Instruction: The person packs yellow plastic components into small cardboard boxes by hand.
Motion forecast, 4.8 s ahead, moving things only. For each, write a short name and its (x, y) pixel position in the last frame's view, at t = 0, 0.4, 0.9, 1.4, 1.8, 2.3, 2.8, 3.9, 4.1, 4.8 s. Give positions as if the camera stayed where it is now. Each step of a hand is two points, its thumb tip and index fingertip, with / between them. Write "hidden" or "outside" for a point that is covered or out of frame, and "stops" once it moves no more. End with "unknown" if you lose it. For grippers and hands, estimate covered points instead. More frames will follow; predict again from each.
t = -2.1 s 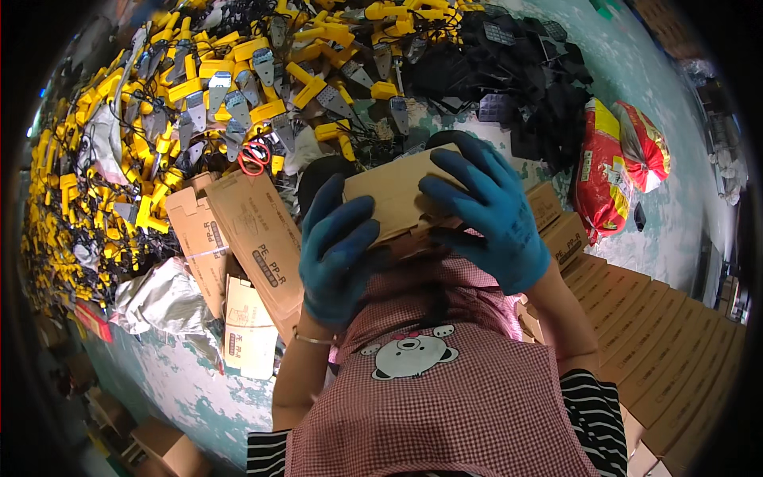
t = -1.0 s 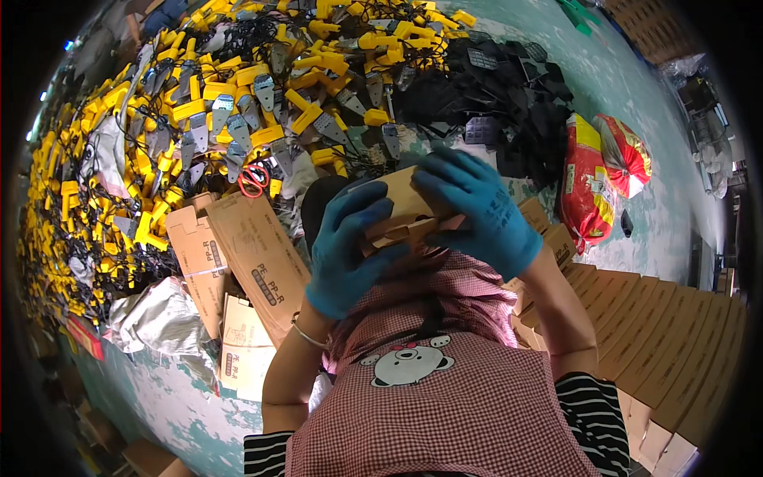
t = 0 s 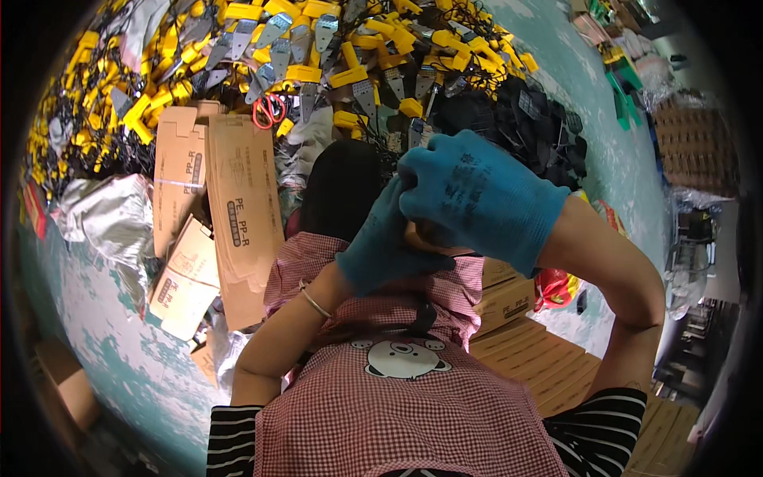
small brown cardboard box: (432, 233) (434, 214) (451, 209) (470, 199) (558, 163) (496, 267) (503, 268) stops
small brown cardboard box: (244, 215) (244, 215) (244, 215) (244, 215) (244, 215) (244, 215) (247, 211) (407, 156) (406, 190) (364, 211)
left hand: (445, 260)/(430, 177) (445, 252)/(423, 168) (419, 253)/(429, 216) (441, 252)/(423, 193) (581, 96)/(579, 36) (227, 154)/(215, 133) (219, 218)/(191, 218) (370, 183)/(355, 132) (377, 199)/(378, 170) (316, 162)/(343, 157)
right hand: (430, 227)/(423, 210) (448, 260)/(417, 215) (474, 264)/(455, 209) (450, 231)/(448, 198) (498, 221)/(533, 191) (474, 272)/(495, 278) (472, 274)/(486, 264) (508, 137)/(509, 110) (494, 166)/(492, 141) (411, 199)/(429, 171)

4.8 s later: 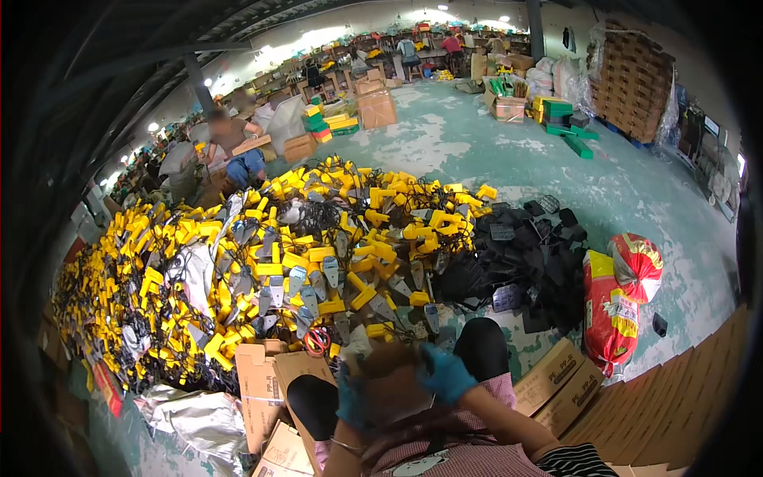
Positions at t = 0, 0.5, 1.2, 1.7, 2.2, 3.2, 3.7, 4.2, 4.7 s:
small brown cardboard box: (393, 382) (414, 379) (428, 392) (425, 402) (414, 402) (313, 395) (316, 408) (387, 404) (424, 399)
black plastic stand: hidden hidden hidden hidden hidden (445, 352) (453, 346) (444, 308) (458, 345)
left hand: (348, 361)/(366, 353) (402, 367)/(376, 354) (401, 387)/(397, 363) (420, 414)/(409, 379) (398, 412)/(377, 373) (310, 393)/(296, 348) (299, 389)/(287, 383) (341, 385)/(335, 359) (349, 433)/(337, 407)
right hand: (418, 361)/(423, 337) (426, 367)/(440, 340) (440, 374)/(431, 357) (429, 385)/(425, 359) (417, 381)/(410, 356) (461, 347)/(462, 344) (448, 357)/(444, 347) (472, 308)/(463, 278) (465, 352)/(453, 341)

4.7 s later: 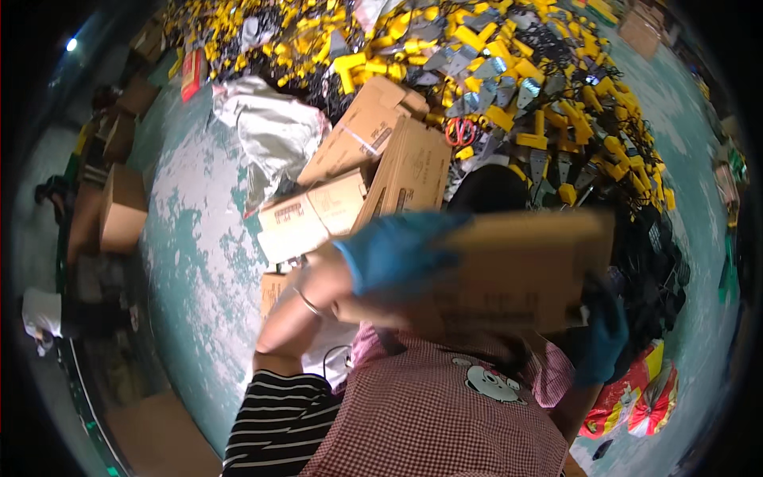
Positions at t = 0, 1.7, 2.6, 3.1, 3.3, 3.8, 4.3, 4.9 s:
small brown cardboard box: (489, 274) (404, 183) (377, 148) (376, 74) (376, 74) (376, 74) (376, 74) hidden
left hand: (450, 262)/(463, 221) (289, 336)/(289, 327) (376, 208)/(356, 192) (387, 188)/(371, 149) (386, 181)/(378, 150) (365, 151)/(360, 145) (384, 332)/(393, 343) (421, 341)/(410, 354)
right hand: (593, 302)/(595, 281) (463, 291)/(470, 277) (476, 370)/(485, 363) (473, 338)/(471, 347) (503, 302)/(506, 307) (650, 270)/(656, 258) (652, 296)/(654, 295) (659, 206)/(662, 210)

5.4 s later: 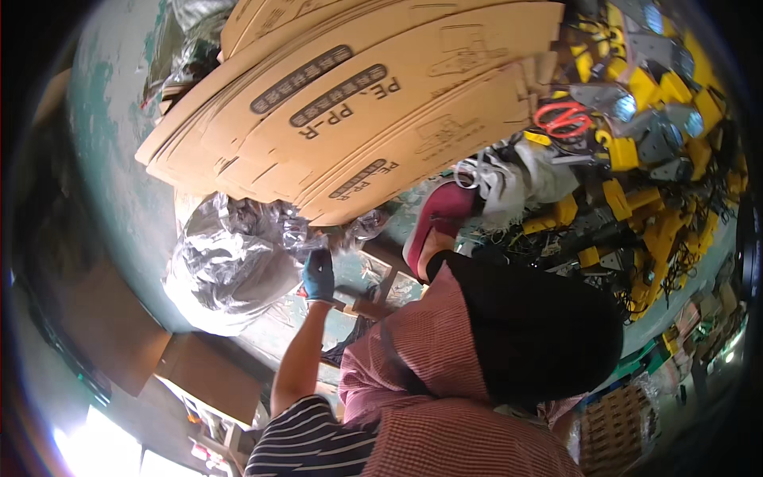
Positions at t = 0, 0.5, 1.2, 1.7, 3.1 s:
small brown cardboard box: hidden outside outside (490, 381) (556, 421)
black plastic stand: hidden (482, 266) (583, 279) (570, 276) (592, 413)
left hand: (339, 256)/(334, 249) (424, 70)/(408, 3) outside outside (498, 412)/(570, 405)
right hand: (615, 385)/(609, 386) (515, 274)/(518, 262) (584, 282)/(580, 281) (571, 281)/(571, 274) (598, 411)/(601, 406)

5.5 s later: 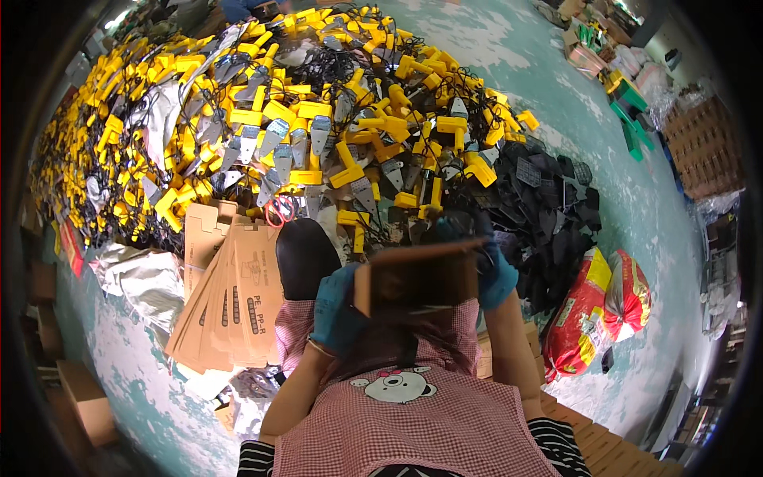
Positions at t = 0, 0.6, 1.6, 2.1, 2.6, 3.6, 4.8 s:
small brown cardboard box: (417, 284) (389, 239) (400, 236) (398, 240) (382, 235) (408, 243) (371, 257)
black plastic stand: (467, 233) (425, 283) (406, 236) hidden hidden hidden hidden
left hand: (378, 304)/(358, 266) (385, 299)/(354, 252) (323, 240)/(339, 221) (299, 372)/(281, 370) (236, 335)/(228, 328) (351, 252)/(350, 223) (352, 286)/(352, 259)
right hand: (463, 248)/(463, 223) (424, 245)/(419, 231) (445, 273)/(423, 232) (428, 269)/(417, 239) (435, 274)/(447, 217) (437, 254)/(453, 204) (408, 282)/(394, 238)

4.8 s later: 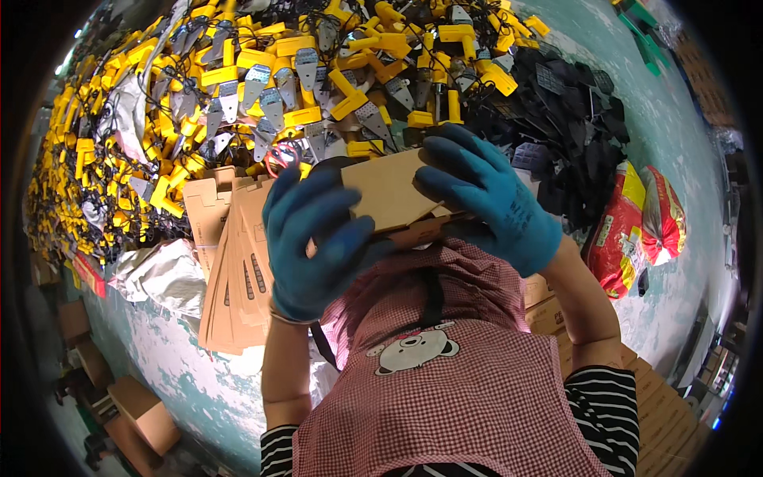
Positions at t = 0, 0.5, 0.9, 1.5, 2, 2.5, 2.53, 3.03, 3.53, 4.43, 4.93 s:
small brown cardboard box: (396, 200) (407, 194) (422, 207) (431, 207) (434, 211) (434, 216) (440, 219) (620, 247) (558, 322) hidden hidden
flat cardboard box blank: (255, 256) (255, 256) (255, 256) (255, 256) (255, 256) (255, 256) (255, 256) (255, 256) (255, 256) (285, 246) (254, 210)
left hand: (380, 240)/(373, 209) (384, 210)/(349, 162) (391, 218)/(388, 190) (397, 179)/(391, 170) (407, 194)/(395, 180) (428, 262)/(427, 210) (433, 275)/(433, 224) (417, 142)/(387, 23) (291, 223)/(279, 200) (278, 244)/(240, 235) (238, 238)/(214, 223)
right hand: (447, 223)/(421, 172) (444, 215)/(439, 182) (441, 256)/(441, 244) (429, 247)/(437, 241) (430, 245)/(438, 239) (448, 232)/(472, 178) (436, 238)/(463, 176) (638, 270)/(634, 262) (544, 312)/(568, 324) (558, 246)/(573, 233) (548, 171)/(556, 151)

